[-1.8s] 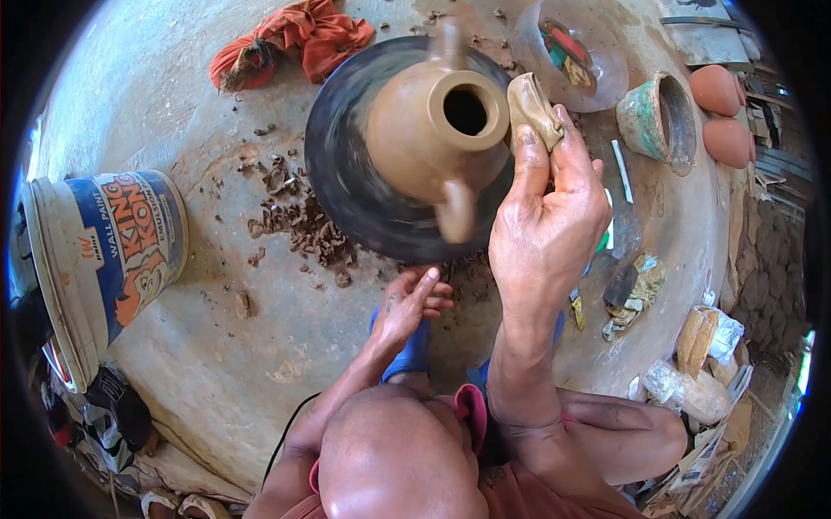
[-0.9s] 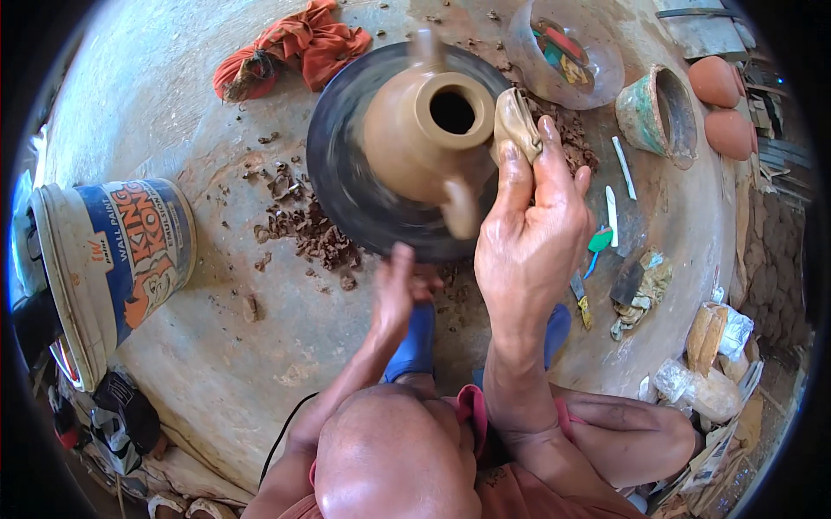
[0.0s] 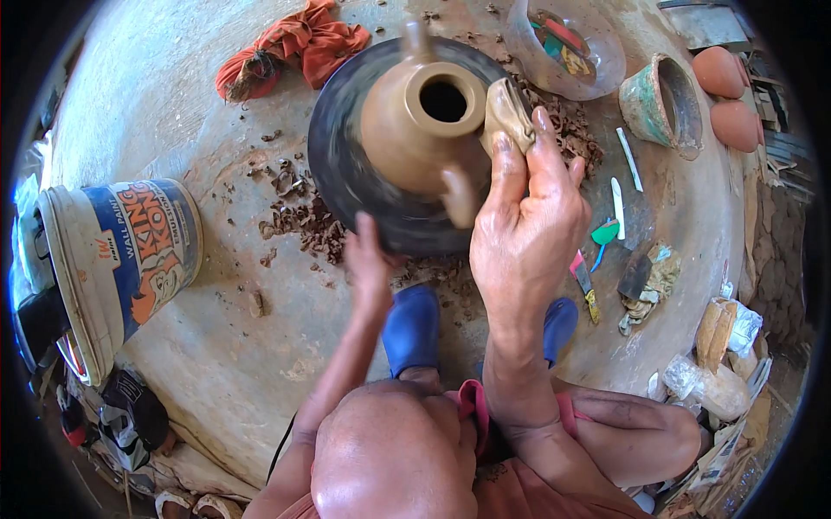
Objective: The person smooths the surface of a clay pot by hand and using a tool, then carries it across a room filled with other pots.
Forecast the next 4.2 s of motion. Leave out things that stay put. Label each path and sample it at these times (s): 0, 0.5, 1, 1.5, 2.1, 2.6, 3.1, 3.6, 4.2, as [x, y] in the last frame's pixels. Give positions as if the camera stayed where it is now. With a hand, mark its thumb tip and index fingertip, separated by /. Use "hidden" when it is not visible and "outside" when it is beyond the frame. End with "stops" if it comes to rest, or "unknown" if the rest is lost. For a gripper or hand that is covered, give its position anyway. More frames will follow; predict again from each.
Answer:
two-handled clay pot: [423, 127] [439, 123] [420, 129] [439, 136] [439, 136] [437, 134] [442, 125] [441, 120] [435, 118]
clay-stained smoothing cloth: [508, 114] [549, 125] [519, 124] [640, 162] [541, 184] [535, 194] [525, 168] [493, 181] [541, 204]
left hand: [366, 216]/[379, 223] [306, 169]/[300, 170] [305, 164]/[288, 164] [312, 155]/[288, 158] [315, 151]/[288, 156] [321, 182]/[299, 184] [311, 132]/[276, 143] [334, 168]/[290, 168] [363, 208]/[315, 204]
right hand: [501, 138]/[509, 112] [523, 133]/[533, 110] [495, 137]/[499, 121] [599, 150]/[597, 122] [541, 209]/[518, 186] [524, 208]/[514, 185] [526, 185]/[519, 150] [529, 211]/[497, 179] [535, 215]/[528, 193]

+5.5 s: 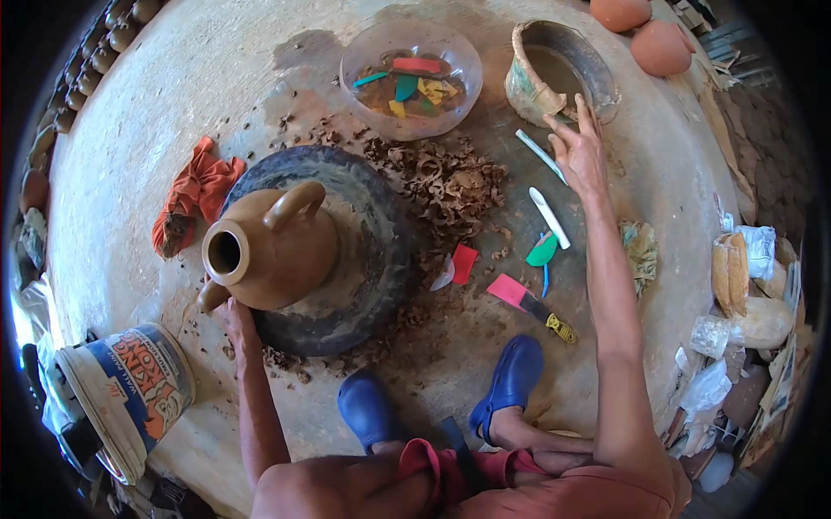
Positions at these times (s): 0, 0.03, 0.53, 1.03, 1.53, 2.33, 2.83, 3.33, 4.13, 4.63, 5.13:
left hand: [235, 282]/[220, 274] [233, 283]/[221, 276] [225, 287]/[228, 288] [235, 293]/[219, 280] [234, 288]/[227, 289] [243, 291]/[221, 286] [233, 285]/[224, 283] [230, 283]/[211, 281] [226, 281]/[213, 278] [234, 289]/[223, 287] [229, 290]/[220, 288]
right hand: [553, 136]/[546, 118] [552, 136]/[546, 118] [540, 103]/[552, 86] [568, 128]/[583, 100] [343, 236]/[336, 221] [297, 193]/[306, 175] [304, 195]/[307, 171] [291, 194]/[299, 179] [286, 245]/[306, 196] [262, 328]/[271, 271] [284, 222]/[349, 167]

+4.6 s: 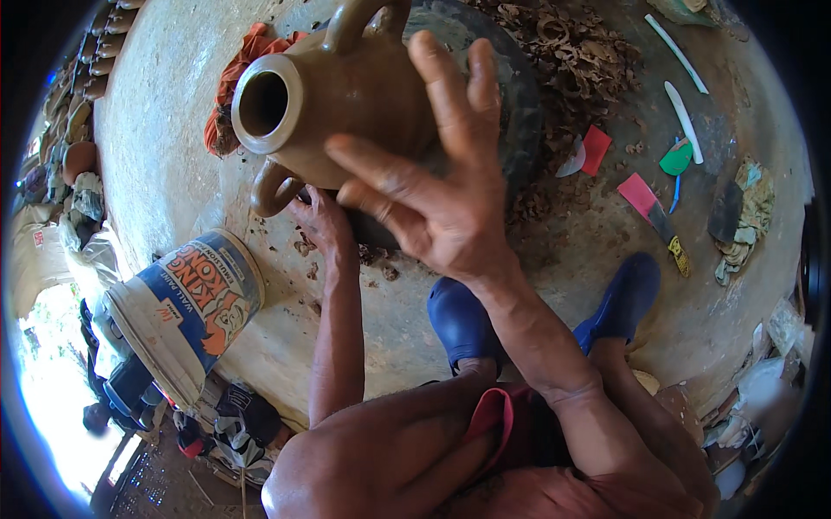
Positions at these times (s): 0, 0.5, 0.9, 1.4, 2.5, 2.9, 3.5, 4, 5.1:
two-handled clay pot: [338, 110] [338, 110] [338, 110] [345, 109] [356, 124] [359, 124] stops
left hand: [318, 168]/[305, 168] [311, 170]/[300, 169] [310, 168]/[299, 171] [347, 188]/[336, 182] [317, 182]/[309, 179] [328, 187]/[324, 180] [331, 187]/[331, 186] [335, 191]/[337, 186] [344, 194]/[340, 186]
right hand: [352, 206]/[369, 124] [389, 60]/[472, 14] [386, 116]/[392, 60] [336, 203]/[338, 147] [493, 144]/[516, 115] [487, 128]/[453, 78] [450, 134]/[448, 90] [447, 144]/[435, 108] [455, 70]/[449, 21]

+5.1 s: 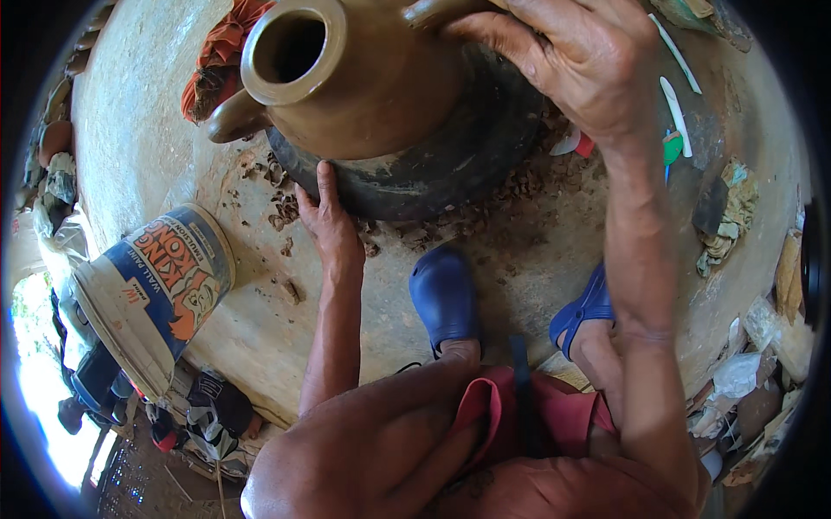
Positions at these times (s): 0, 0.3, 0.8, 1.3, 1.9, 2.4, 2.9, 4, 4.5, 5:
two-handled clay pot: [357, 78] [357, 78] [357, 78] [357, 78] [355, 67] [385, 60] [333, 66] [334, 63] [342, 55] [329, 58]
black pottery wheel: [405, 91] [405, 91] [405, 91] [405, 91] [404, 89] [423, 88] [399, 87] [407, 98] [416, 102] [410, 98]
red plastic scraper: [586, 147] [586, 147] [586, 147] [586, 147] [586, 147] [614, 146] [508, 29] [495, 29] [478, 75] [491, 29]
left hand: [319, 164]/[314, 158] [321, 167]/[313, 158] [320, 167]/[311, 159] [318, 167]/[311, 160] [292, 169]/[305, 158] [292, 139]/[281, 115] [256, 117]/[266, 100] [257, 110]/[266, 101] [270, 148]/[288, 142] [253, 118]/[271, 110]
right hand: [467, 21]/outside [482, 20]/outside [461, 36]/[460, 19] [479, 73]/[466, 59] [647, 152]/[651, 146] [592, 142]/[607, 131] [501, 38]/[493, 9] [485, 59]/[479, 39] [461, 117]/[459, 91] [482, 54]/[478, 33]

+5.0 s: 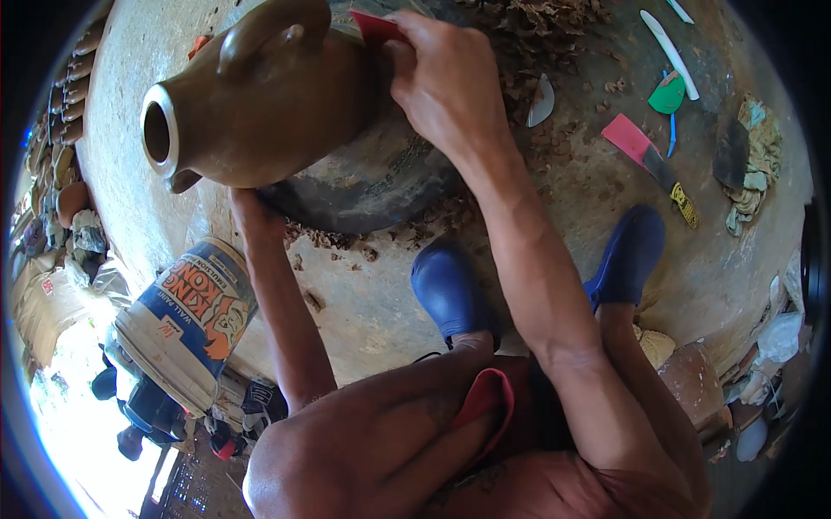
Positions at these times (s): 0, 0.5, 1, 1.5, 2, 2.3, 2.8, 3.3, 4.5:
two-handled clay pot: [262, 104] [256, 122] [273, 118] [262, 112] [274, 121] [277, 120] [262, 134] [277, 119] [273, 99]
red plastic scraper: [377, 29] [368, 71] [392, 62] [375, 63] [386, 80] [381, 80] [363, 94] [384, 95] [372, 124]
left hand: [235, 161]/[253, 145] [317, 214]/[347, 197] [256, 181]/[273, 164] [246, 189]/[272, 169] [257, 194]/[287, 172] [373, 217]/[409, 215] [361, 217]/[402, 208] [356, 218]/[393, 205] [255, 183]/[279, 160]
right hand: [405, 46]/[393, 26] [399, 101]/[378, 75] [413, 93]/[392, 64] [408, 96]/[390, 71] [416, 114]/[399, 88] [412, 101]/[387, 73] [402, 118]/[372, 87] [410, 116]/[389, 89] [383, 164]/[384, 139]

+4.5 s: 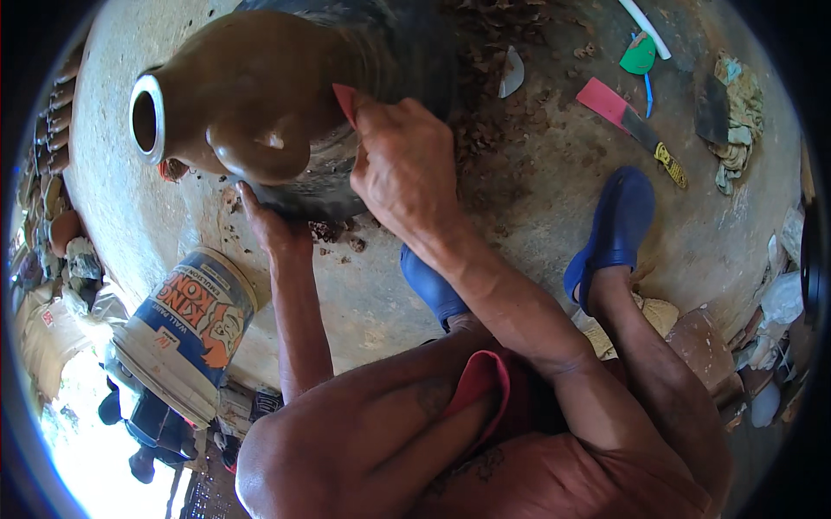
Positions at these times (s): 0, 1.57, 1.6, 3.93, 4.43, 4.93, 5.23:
two-handled clay pot: [249, 93] [293, 91] [290, 92] hidden hidden hidden hidden
black pottery wheel: [338, 93] [380, 104] stops
red plastic scraper: [345, 103] [559, 31] [559, 31] hidden hidden hidden hidden
left hand: [238, 182]/[262, 157] [223, 126]/[305, 101] [220, 127]/[301, 98] unknown
right hand: [361, 144]/[360, 118] outside/[309, 18] outside/[305, 19] unknown

